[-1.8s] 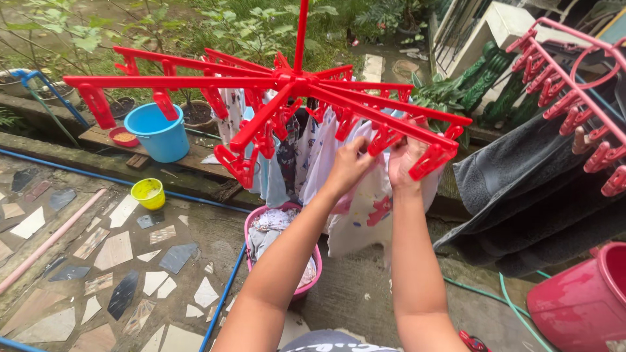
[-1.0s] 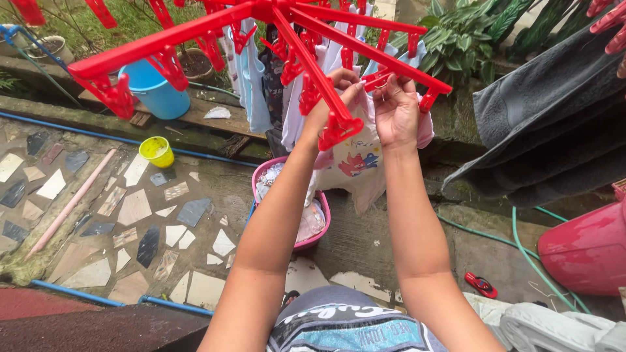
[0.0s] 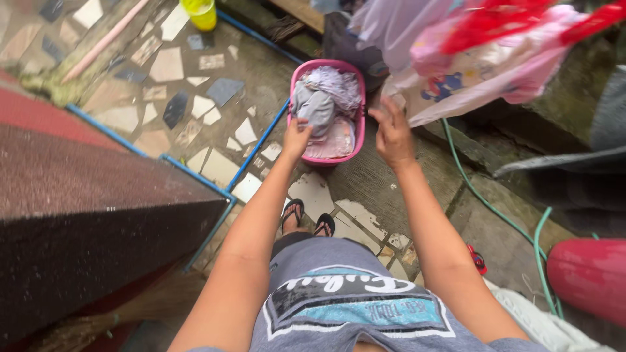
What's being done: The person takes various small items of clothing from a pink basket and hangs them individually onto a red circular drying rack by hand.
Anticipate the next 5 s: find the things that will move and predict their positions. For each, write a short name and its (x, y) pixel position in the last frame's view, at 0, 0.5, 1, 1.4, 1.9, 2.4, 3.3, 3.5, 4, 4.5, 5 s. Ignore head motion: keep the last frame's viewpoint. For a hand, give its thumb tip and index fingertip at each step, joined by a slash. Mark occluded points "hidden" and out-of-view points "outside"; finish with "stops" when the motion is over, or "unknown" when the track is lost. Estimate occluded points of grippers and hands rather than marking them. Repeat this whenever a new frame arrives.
red circular clip drying rack: (509, 20) (509, 20) (509, 20) (509, 20) (509, 20) (509, 20) (509, 20) (509, 20) (509, 20) (509, 20) outside
small pale pink garment: (333, 140) (333, 140) (329, 140) (349, 129) (356, 132) (314, 149) (332, 165) (334, 156) (350, 149) (354, 110) outside
left hand: (313, 127)/(308, 120) (290, 144)/(287, 139) (292, 155)/(293, 152) (307, 146)/(302, 134) (329, 126)/(332, 116) (302, 110)/(308, 99) (303, 125)/(314, 126) (298, 114)/(297, 104) (306, 107)/(304, 97) (372, 43)/(367, 38) outside
right hand: (382, 123)/(372, 108) (337, 142)/(341, 136) (340, 142)/(343, 140) (361, 115)/(361, 119) (401, 101)/(401, 98) (334, 175)/(320, 151) (390, 150)/(386, 142) (391, 145)/(392, 139) (397, 104)/(402, 95) (387, 35)/(386, 24) outside

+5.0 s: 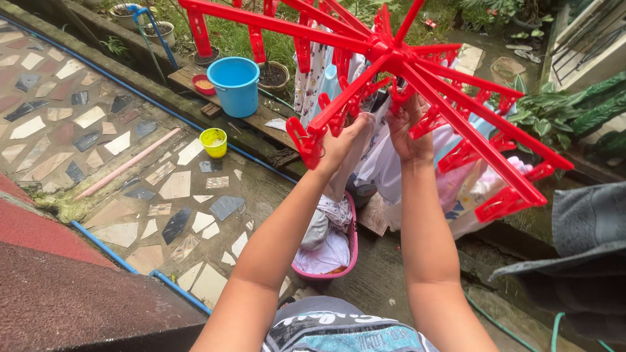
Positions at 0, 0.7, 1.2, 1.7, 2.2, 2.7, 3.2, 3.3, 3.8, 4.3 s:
red circular clip drying rack: (391, 54) (390, 44) (399, 48) (395, 49) (387, 50) (399, 61) (414, 89) (433, 170) stops
small pale pink garment: (350, 156) (330, 162) (346, 149) (336, 166) (310, 157) (337, 188) (330, 186) (336, 190) stops
left hand: (364, 118)/(364, 114) (349, 96)/(347, 96) (358, 87)/(358, 83) (322, 157)/(317, 151) (314, 130)/(311, 125) (339, 128)/(339, 123) (350, 132)/(349, 125) (347, 155)/(341, 141) (316, 236)/(311, 229) (300, 253)/(295, 249)
right hand: (417, 95)/(407, 84) (395, 88)/(382, 71) (382, 89)/(377, 76) (372, 117)/(369, 103) (369, 108)/(368, 93) (372, 109)/(382, 101) (378, 127)/(385, 109) (374, 140)/(386, 119) (346, 225)/(345, 220) (333, 248)/(335, 245)

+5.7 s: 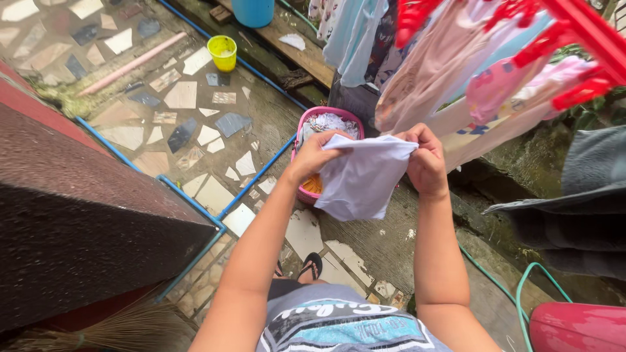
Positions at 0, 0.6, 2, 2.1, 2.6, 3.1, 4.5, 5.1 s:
red circular clip drying rack: (538, 24) (538, 24) (538, 24) (538, 24) (538, 24) outside outside outside
small lavender garment with cartoon print: (364, 174) (358, 203) (369, 185) (360, 180) (334, 151) (336, 149) (344, 131) (350, 125)
left hand: (347, 155)/(353, 142) (384, 186)/(387, 164) (339, 145)/(341, 142) (326, 137)/(328, 130) (342, 132)/(329, 106) (349, 75)/(345, 64) (378, 56)/(377, 47) (327, 128)/(321, 121)
right hand: (411, 154)/(411, 145) (386, 195)/(386, 178) (413, 156)/(426, 135) (418, 150)/(426, 131) (369, 119)/(370, 110) (392, 30)/(394, 9) (411, 45)/(411, 31) (402, 68)/(399, 44)

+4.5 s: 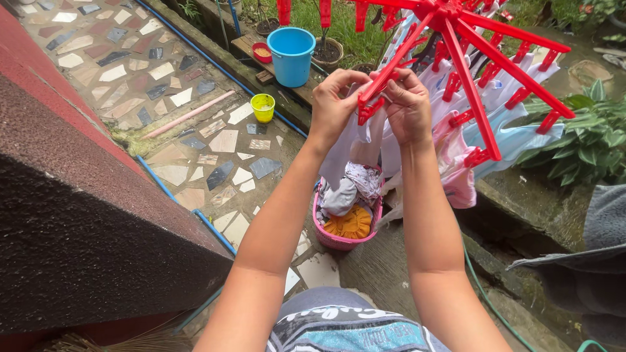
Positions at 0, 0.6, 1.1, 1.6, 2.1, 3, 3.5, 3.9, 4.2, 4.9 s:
red circular clip drying rack: (442, 12) (450, 8) (452, 18) (464, 27) (453, 29) (437, 29) (436, 39) (439, 40) (456, 23) hidden
small lavender garment with cartoon print: (344, 147) (353, 146) (328, 134) (350, 164) (379, 165) stops
left hand: (366, 86)/(366, 80) (334, 147)/(330, 141) (324, 109)/(316, 102) (349, 109)/(348, 106) (400, 114)/(396, 116) (447, 17)/(446, 5) (440, 29)/(447, 23) (440, 28)/(450, 20) (453, 4)/outside (418, 114)/(429, 90)
right hand: (394, 81)/(394, 71) (385, 95)/(383, 79) (375, 86)/(367, 67) (378, 100)/(380, 88) (450, 79)/(445, 75) (412, 62)/(458, 22) (424, 78)/(452, 35) (441, 79)/(453, 37) (466, 58)/(482, 27) (428, 119)/(450, 86)

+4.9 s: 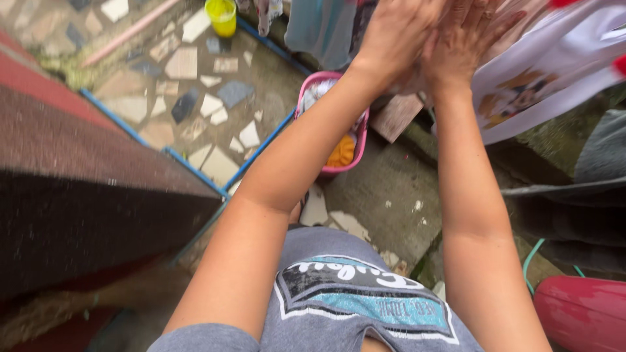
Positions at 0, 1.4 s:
pink laundry basket: (333, 122) (339, 137)
left hand: (424, 26)/outside (304, 175)/(298, 154)
right hand: (435, 33)/outside (338, 183)/(339, 181)

